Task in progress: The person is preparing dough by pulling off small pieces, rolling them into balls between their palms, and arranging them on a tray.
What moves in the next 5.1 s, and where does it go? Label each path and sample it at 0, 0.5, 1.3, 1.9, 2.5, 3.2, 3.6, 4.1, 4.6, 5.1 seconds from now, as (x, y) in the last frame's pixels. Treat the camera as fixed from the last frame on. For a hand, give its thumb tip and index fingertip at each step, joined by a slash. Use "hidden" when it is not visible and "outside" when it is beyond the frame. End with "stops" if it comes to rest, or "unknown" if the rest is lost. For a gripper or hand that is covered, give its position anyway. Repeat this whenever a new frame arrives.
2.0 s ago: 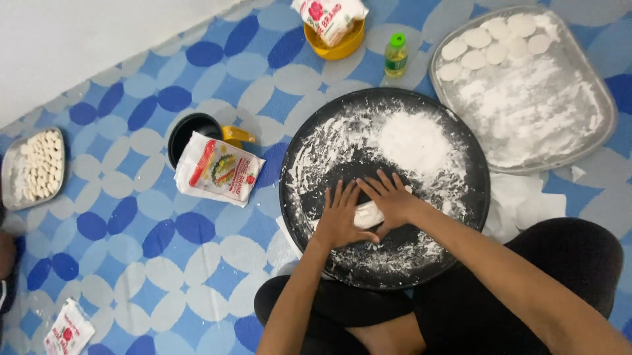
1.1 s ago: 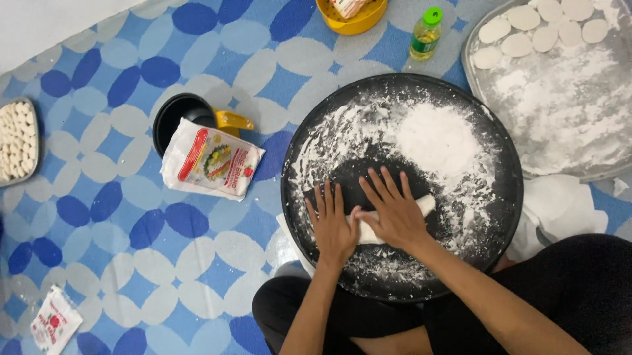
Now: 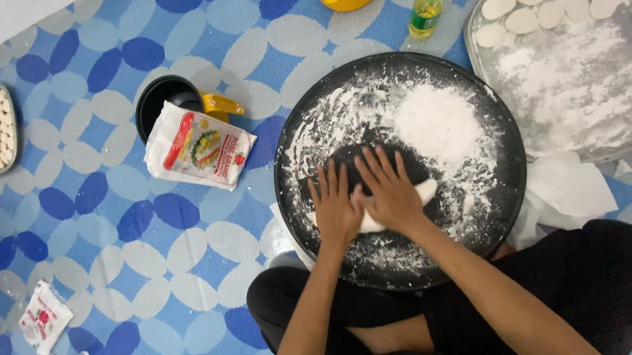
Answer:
long white dough log: (373, 210) (371, 203) (376, 218) (378, 208) (385, 233) (374, 208) (371, 214) (385, 216) (381, 206) (383, 220)
left hand: (361, 184)/(344, 165) (351, 167)/(324, 147) (412, 201)/(386, 172) (355, 185)/(329, 167) (367, 257)/(369, 226) (368, 212)/(342, 186) (325, 219)/(333, 203) (385, 205)/(367, 182) (375, 195)/(361, 172) (373, 233)/(374, 203)
right hand: (355, 191)/(356, 157) (349, 178)/(352, 151) (435, 180)/(445, 150) (353, 187)/(360, 156) (397, 244)/(376, 221) (387, 200)/(385, 166) (427, 205)/(403, 189) (382, 196)/(388, 162) (383, 200)/(381, 169) (395, 237)/(388, 200)

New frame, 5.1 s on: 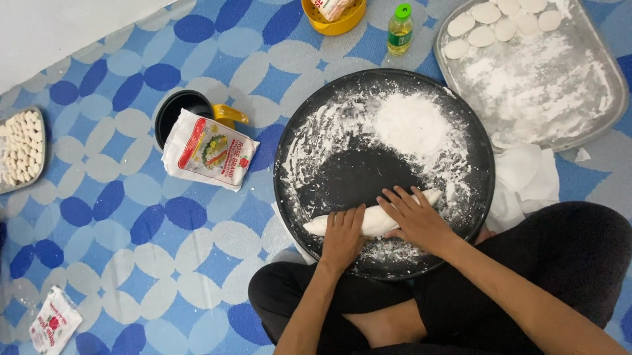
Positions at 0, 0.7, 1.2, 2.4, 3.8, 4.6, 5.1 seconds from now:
long white dough log: (373, 219) (370, 196) (369, 197) (378, 221) (378, 204) (381, 216) (382, 218)
left hand: (364, 232)/(364, 203) (355, 226)/(345, 186) (334, 228)/(322, 203) (376, 232)/(361, 204) (368, 177)/(343, 161) (375, 211)/(350, 187) (376, 212)/(344, 187)
right hand: (385, 235)/(377, 199) (387, 217)/(379, 186) (411, 207)/(406, 187) (379, 248)/(374, 214) (377, 171)/(383, 143) (400, 217)/(410, 183) (399, 215)/(416, 183)

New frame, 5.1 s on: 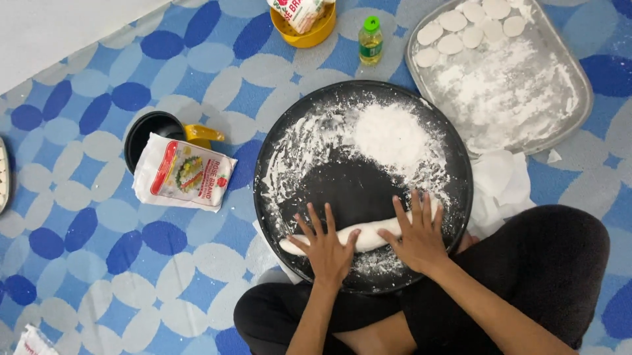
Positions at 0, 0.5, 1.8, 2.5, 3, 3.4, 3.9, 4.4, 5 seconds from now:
long white dough log: (365, 235) (364, 233) (335, 211) (331, 202) (331, 202) (327, 197) (333, 200) (329, 201) (322, 199)
left hand: (360, 230)/(327, 206) (357, 222)/(324, 201) (289, 186)/(300, 175) (361, 225)/(318, 208) (352, 234)/(310, 213) (363, 256)/(372, 242) (370, 264)/(373, 242) (365, 253)/(371, 242) (364, 252)/(365, 245)
right hand: (382, 231)/(396, 199) (375, 215)/(394, 188) (362, 242)/(368, 217) (371, 265)/(374, 246) (374, 265)/(373, 246) (375, 255)/(373, 241) (368, 256)/(376, 253) (375, 258)/(374, 248) (384, 250)/(382, 239)

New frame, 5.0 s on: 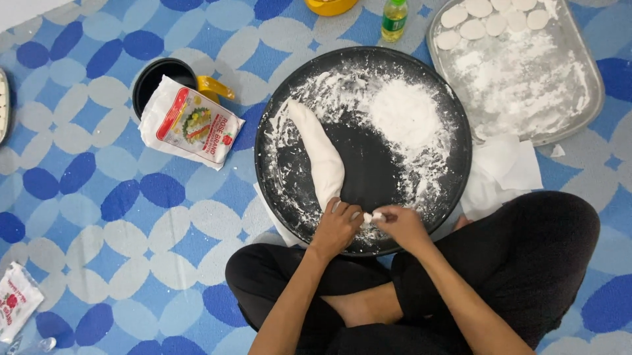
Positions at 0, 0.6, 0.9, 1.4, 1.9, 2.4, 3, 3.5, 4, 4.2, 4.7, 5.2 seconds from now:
small white dough piece: (378, 216) (390, 191) (383, 182) (368, 192) (370, 183) (357, 193) (357, 184) (361, 187) (382, 178) hidden hidden hidden
left hand: (359, 223)/(361, 216) (368, 235)/(366, 214) (371, 233)/(367, 214) (362, 202)/(357, 184) (377, 188)/(373, 177) (343, 173)/(357, 187) (344, 174)/(348, 191) (323, 168)/(366, 154) (354, 163)/(371, 145) (351, 151)/(357, 135) (341, 213)/(343, 154) (328, 180)/(373, 158)
right hand: (378, 224)/(377, 214) (395, 198)/(393, 189) (377, 190)/(378, 180) (387, 187)/(384, 178) (385, 184)/(386, 180) (364, 204)/(366, 173) (359, 211)/(353, 177) (358, 195)/(348, 164) (402, 149)/(375, 177) (405, 179)/(355, 176) (353, 183)/(346, 144) (357, 155)/(355, 117)

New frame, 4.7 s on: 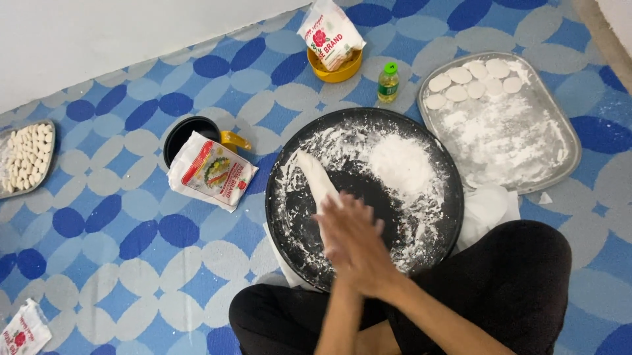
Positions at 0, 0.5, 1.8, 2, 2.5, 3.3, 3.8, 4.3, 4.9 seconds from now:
left hand: (330, 250)/(331, 197) (320, 222)/(361, 204) (324, 236)/(371, 218) (307, 224)/(348, 205) (306, 279)/(347, 208) (346, 218)/(352, 204) (323, 258)/(353, 216) (302, 240)/(330, 218) (325, 224)/(365, 208)
right hand: (340, 223)/(334, 189) (343, 198)/(342, 167) (322, 239)/(331, 195) (342, 231)/(338, 200) (318, 272)/(314, 208) (360, 210)/(346, 185) (336, 237)/(330, 195) (318, 266)/(304, 229) (314, 314)/(304, 245)

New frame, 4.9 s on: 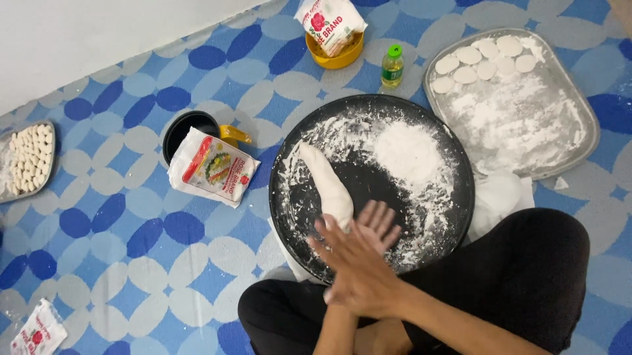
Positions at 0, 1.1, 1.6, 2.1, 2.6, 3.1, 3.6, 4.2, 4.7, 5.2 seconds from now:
small white dough piece: hidden hidden hidden hidden hidden hidden hidden (371, 251) (364, 254) (355, 257)
left hand: (331, 214)/(372, 197) (335, 215)/(378, 189) (329, 203)/(373, 192) (343, 209)/(382, 195) (313, 200)/(346, 175) (331, 222)/(359, 203) (323, 233)/(370, 206) (371, 233)/(368, 196) (314, 259)/(338, 201) (293, 247)/(328, 186)
right hand: (320, 308)/(309, 237) (331, 239)/(326, 180) (354, 210)/(353, 165) (354, 186)/(355, 142) (341, 254)/(330, 196) (345, 206)/(359, 171) (335, 280)/(319, 227) (379, 206)/(360, 178) (366, 238)/(338, 182) (400, 202)/(365, 150)

